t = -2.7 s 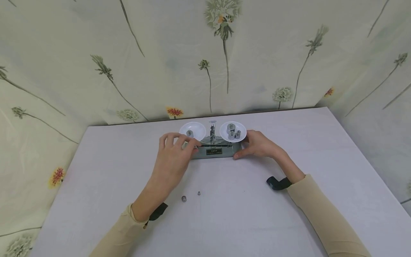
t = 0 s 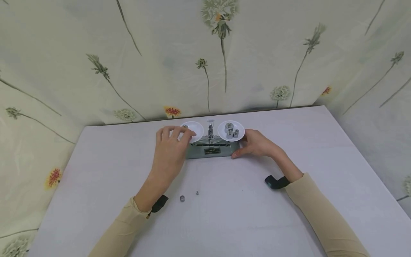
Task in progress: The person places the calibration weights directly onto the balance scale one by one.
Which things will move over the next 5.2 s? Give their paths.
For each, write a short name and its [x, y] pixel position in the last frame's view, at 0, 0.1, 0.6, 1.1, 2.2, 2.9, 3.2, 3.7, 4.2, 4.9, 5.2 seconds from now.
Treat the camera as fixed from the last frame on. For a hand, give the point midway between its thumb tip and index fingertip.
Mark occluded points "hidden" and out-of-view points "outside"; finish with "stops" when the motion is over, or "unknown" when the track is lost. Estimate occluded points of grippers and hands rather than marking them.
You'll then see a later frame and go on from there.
left hand: [199, 138] [200, 138] [206, 146] [213, 156] [213, 166] [213, 172] [212, 176] [210, 185] [206, 182] [201, 177] [199, 178]

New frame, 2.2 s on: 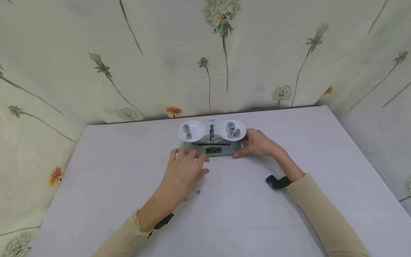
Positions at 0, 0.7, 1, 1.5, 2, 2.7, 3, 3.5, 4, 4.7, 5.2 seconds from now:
left hand: [215, 165] [214, 172] [213, 176] [211, 185] [207, 181] [202, 176] [200, 177] [202, 174] [202, 171] [205, 169] [206, 164]

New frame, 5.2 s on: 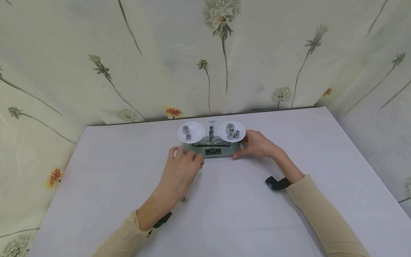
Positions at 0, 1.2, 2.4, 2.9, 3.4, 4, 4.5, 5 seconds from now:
left hand: [205, 165] [205, 152] [202, 143] stops

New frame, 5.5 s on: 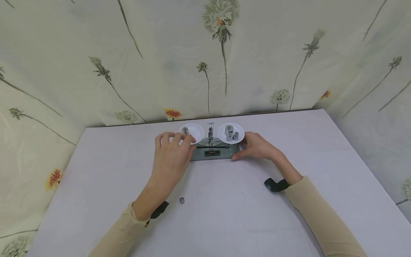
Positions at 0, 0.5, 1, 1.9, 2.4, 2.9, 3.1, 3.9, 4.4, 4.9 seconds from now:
left hand: [201, 144] [201, 149] [202, 157] [202, 174] [198, 186] [196, 193] [194, 195] [191, 191] [194, 183] [195, 175]

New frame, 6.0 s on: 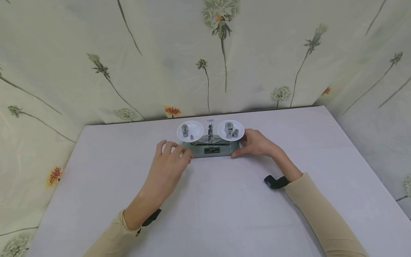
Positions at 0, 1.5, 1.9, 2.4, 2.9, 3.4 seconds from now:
left hand: [195, 159] [196, 140] [197, 138] [197, 137] [196, 138] [193, 138]

